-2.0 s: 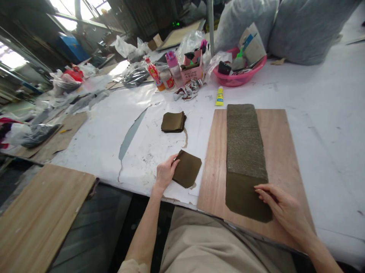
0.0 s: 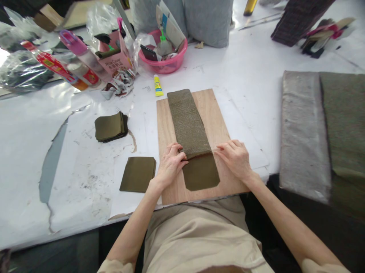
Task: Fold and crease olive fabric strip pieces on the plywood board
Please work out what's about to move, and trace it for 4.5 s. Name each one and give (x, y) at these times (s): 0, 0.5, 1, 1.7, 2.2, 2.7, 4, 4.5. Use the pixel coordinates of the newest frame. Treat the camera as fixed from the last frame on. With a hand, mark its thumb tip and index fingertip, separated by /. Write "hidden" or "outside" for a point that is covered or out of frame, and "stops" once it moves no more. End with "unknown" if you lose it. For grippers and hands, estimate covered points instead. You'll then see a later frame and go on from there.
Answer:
left hand: (186, 161)/(185, 161) (185, 162)/(181, 160) (184, 159)/(186, 158) (181, 162)/(187, 158) (181, 162)/(188, 158) (182, 164)/(187, 159) (187, 166)/(193, 156) (188, 165)/(197, 156)
right hand: (215, 152)/(217, 150) (196, 158)/(194, 156) (199, 155)/(193, 155) (198, 157)/(192, 157) (197, 157)/(190, 156) (197, 156)/(190, 156) (203, 155)/(198, 155) (209, 154)/(204, 153)

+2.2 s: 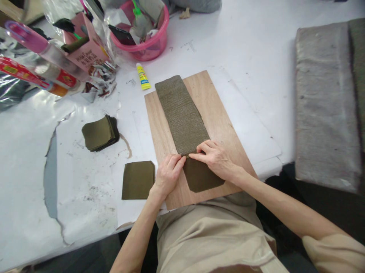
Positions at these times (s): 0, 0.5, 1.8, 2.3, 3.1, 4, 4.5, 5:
left hand: (181, 164)/(187, 158) (182, 165)/(187, 159) (188, 166)/(194, 155) (188, 166)/(197, 154) (190, 164)/(202, 152) (195, 162)/(208, 150) (198, 160)/(210, 149) (187, 165)/(194, 155)
right hand: (198, 156)/(190, 155) (197, 155)/(190, 156) (204, 153)/(198, 153) (211, 151)/(204, 150) (215, 149)/(210, 150) (218, 150)/(213, 151) (222, 151)/(214, 149) (221, 153)/(213, 148)

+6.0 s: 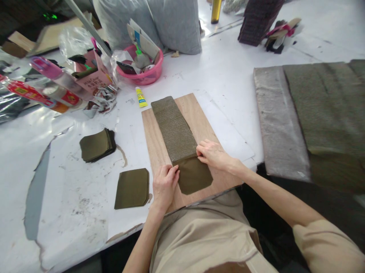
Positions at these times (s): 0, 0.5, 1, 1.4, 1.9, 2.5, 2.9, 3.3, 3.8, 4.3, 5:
olive fabric piece with clipped corners: (193, 174) (195, 176) (196, 177) (198, 180) (198, 182) (198, 185) (198, 187) (195, 188) (145, 186) (139, 185) (132, 189)
left hand: (177, 172)/(178, 167) (190, 164)/(189, 164) (185, 167)/(186, 168) (192, 165)/(193, 166) (194, 165)/(196, 166) (196, 169)/(196, 166) (194, 171)/(194, 175) (192, 173)/(191, 177) (123, 182)/(127, 182) (116, 184)/(118, 183) (134, 177)/(136, 174)
right hand: (200, 156)/(201, 157) (202, 163)/(200, 160) (200, 160)/(202, 162) (198, 164)/(197, 165) (196, 167)/(198, 170) (199, 164)/(198, 167) (198, 166)/(198, 169) (199, 166)/(197, 170) (197, 166)/(193, 164) (196, 166)/(193, 164) (190, 164)/(186, 163)

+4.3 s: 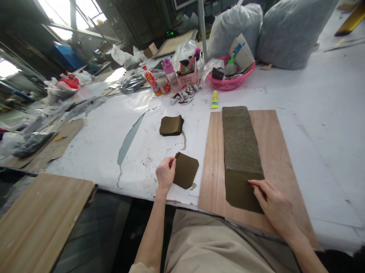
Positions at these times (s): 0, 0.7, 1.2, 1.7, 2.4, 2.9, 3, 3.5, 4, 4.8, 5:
left hand: (174, 160)/(175, 160) (192, 163)/(193, 162) (230, 175)/(232, 168) (231, 176)/(230, 175) (231, 170)/(231, 170) (228, 170)/(231, 171) (228, 171)/(231, 171) (228, 171)/(231, 171) (226, 172)/(232, 171) (224, 174)/(231, 171) (228, 176)/(235, 171)
right hand: (255, 187)/(250, 183) (250, 181)/(245, 178) (243, 177)/(242, 179) (255, 181)/(256, 174) (244, 174)/(241, 173) (247, 174)/(239, 170) (247, 174)/(239, 170) (247, 174)/(239, 171) (248, 173)/(238, 171) (244, 173)/(237, 171) (243, 173)/(237, 171)

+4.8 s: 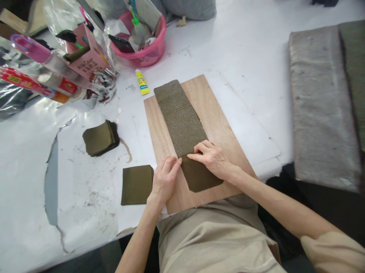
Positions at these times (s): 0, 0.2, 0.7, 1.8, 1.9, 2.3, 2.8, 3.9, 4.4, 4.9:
left hand: (178, 167)/(183, 159) (182, 166)/(186, 157) (184, 167)/(189, 156) (188, 167)/(196, 155) (188, 167)/(195, 154) (190, 166)/(198, 153) (191, 163)/(202, 152) (198, 161)/(210, 149) (182, 168)/(185, 157) (181, 168)/(181, 167)
right hand: (195, 155)/(189, 156) (195, 156)/(189, 156) (194, 157)/(189, 157) (207, 151)/(202, 152) (209, 151)/(204, 152) (210, 151)/(204, 152) (215, 148)/(209, 150) (221, 150)/(214, 149) (219, 152)/(211, 149) (206, 154)/(206, 152)

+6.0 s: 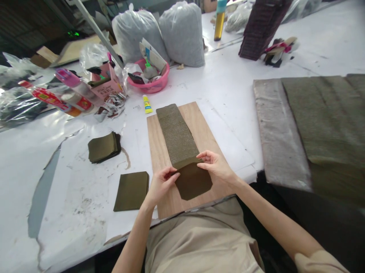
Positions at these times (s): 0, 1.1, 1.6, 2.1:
olive fabric piece with clipped corners: (193, 180) (192, 181) (157, 192) (134, 188)
left hand: (179, 174)/(178, 176) (175, 176)/(172, 169) (146, 179)/(152, 184) (115, 186)/(120, 187)
right hand: (197, 165)/(198, 159) (195, 162)/(196, 163) (190, 167)/(192, 165) (190, 169)/(193, 166)

